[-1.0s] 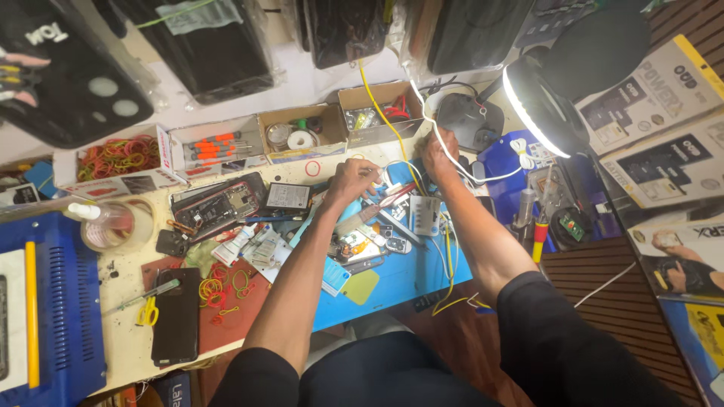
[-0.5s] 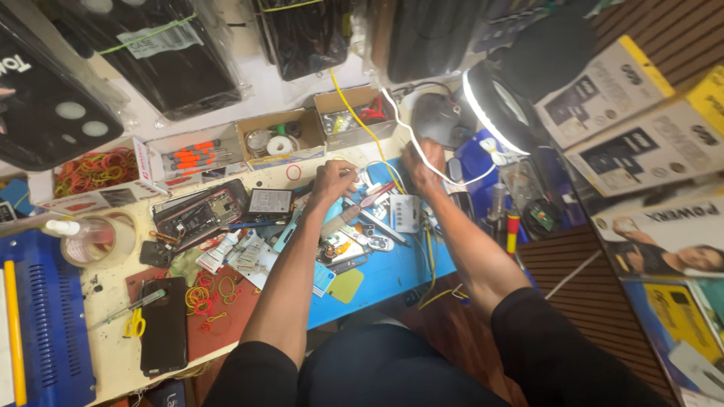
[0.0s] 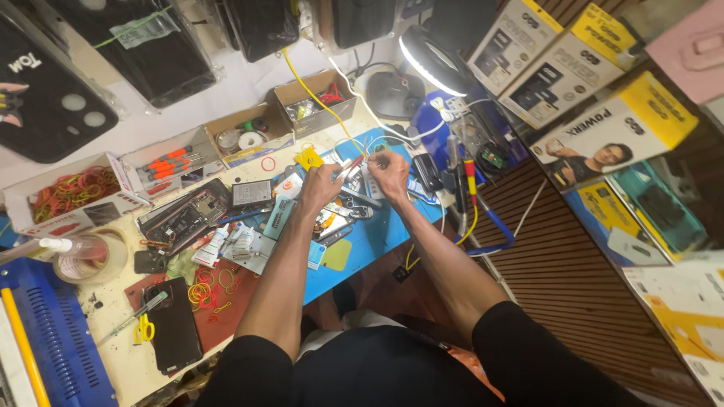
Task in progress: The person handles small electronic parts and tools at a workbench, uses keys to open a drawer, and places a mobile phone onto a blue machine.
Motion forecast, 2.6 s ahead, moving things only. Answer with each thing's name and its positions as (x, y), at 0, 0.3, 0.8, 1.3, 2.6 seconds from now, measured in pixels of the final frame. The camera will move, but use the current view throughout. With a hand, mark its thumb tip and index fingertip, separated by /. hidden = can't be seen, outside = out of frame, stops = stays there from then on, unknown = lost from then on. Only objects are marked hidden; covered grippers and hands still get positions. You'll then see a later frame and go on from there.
thin white charging cable: (360, 162) (365, 176) (385, 201) hidden hidden
left hand: (343, 179)/(341, 168) (346, 184)/(348, 177) (375, 197)/(377, 190) (407, 162)/(412, 159) (431, 196)/(432, 197)
right hand: (372, 162)/(373, 158) (376, 185)/(374, 179) (427, 177)/(429, 167) (427, 151)/(430, 139) (430, 222)/(446, 202)

